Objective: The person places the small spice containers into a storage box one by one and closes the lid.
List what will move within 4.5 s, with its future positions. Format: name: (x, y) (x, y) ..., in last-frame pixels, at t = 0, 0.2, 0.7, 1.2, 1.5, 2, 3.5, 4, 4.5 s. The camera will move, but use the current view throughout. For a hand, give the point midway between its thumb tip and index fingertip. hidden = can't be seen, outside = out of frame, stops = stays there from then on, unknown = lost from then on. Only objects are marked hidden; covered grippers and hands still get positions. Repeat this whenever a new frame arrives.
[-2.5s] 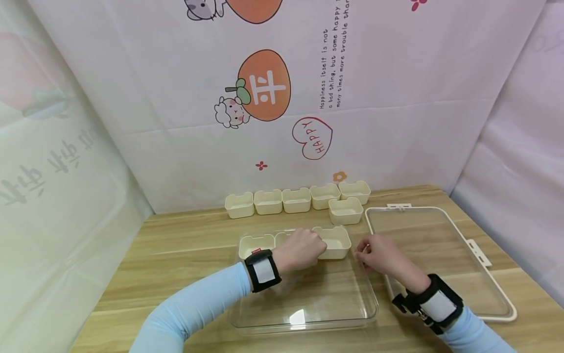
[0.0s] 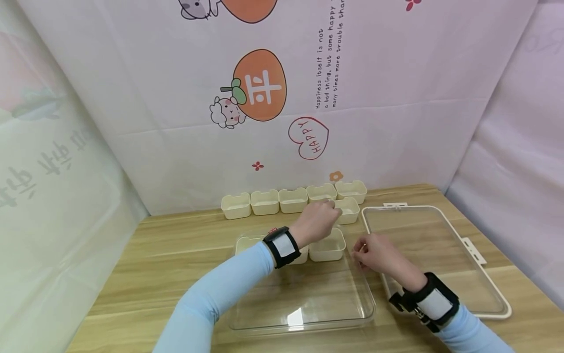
left hand: (337, 216) (337, 212) (335, 213) (337, 215) (336, 217) (338, 215) (339, 213) (333, 215) (326, 218)

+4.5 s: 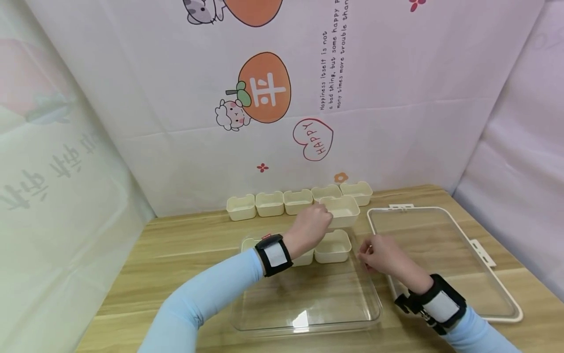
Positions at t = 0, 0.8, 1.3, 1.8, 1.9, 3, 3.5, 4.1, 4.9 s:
small cream spice container: (339, 213) (326, 222) (319, 229) (313, 239) (311, 240) (287, 260) (274, 270) (266, 275) (262, 277)
left hand: (331, 220) (314, 231) (306, 237) (299, 247) (297, 249) (274, 271) (261, 280) (256, 285) (250, 288)

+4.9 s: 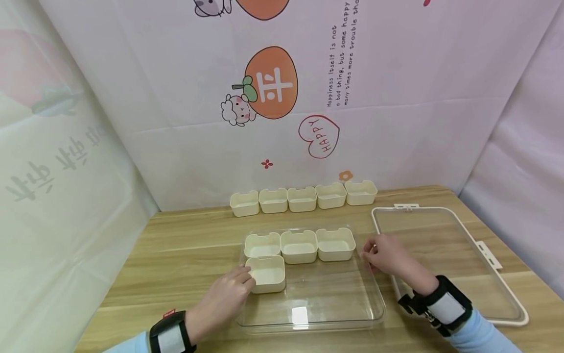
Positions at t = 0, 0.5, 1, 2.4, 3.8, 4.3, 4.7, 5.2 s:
left hand: (254, 285) (252, 284) (255, 283) (249, 213) (243, 208) stops

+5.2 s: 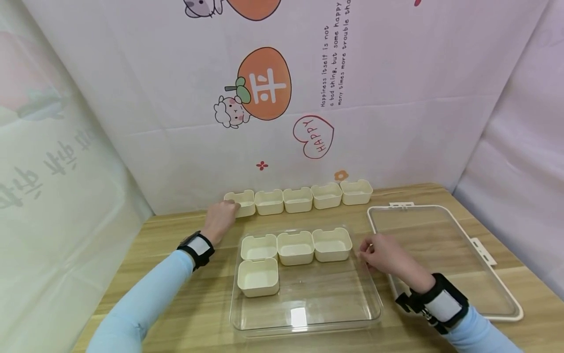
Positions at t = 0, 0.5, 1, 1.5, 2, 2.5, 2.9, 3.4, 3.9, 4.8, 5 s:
small cream spice container: (240, 204) (241, 204) (247, 208) (255, 214) (266, 219) (278, 230) (284, 234) (293, 243) (300, 252) (304, 270) (302, 268)
left hand: (237, 211) (239, 213) (246, 216) (255, 223) (266, 229) (275, 240) (283, 244) (287, 254) (294, 266) (293, 283) (293, 281)

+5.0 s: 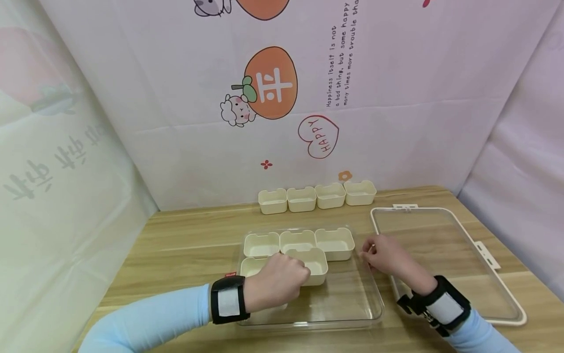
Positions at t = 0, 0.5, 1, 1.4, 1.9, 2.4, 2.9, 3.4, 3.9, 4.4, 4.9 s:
left hand: (295, 279) (297, 281) (298, 284) (299, 284) (299, 284) (298, 284) (303, 269) (293, 228) (281, 208) (275, 201) (272, 203)

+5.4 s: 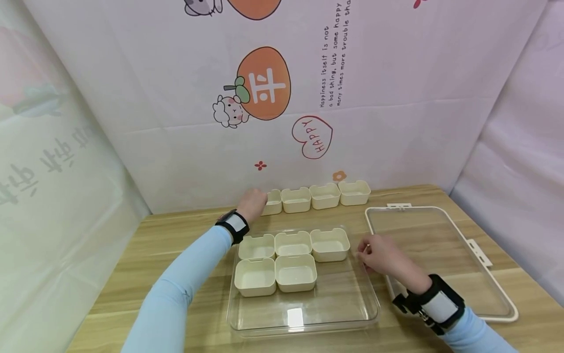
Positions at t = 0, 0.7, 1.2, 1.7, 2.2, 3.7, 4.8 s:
small cream spice container: (269, 202) (269, 202) (268, 202) (268, 202) (270, 201) (282, 211) (296, 222)
left hand: (268, 203) (268, 201) (267, 201) (267, 202) (266, 203) (278, 218) (288, 237)

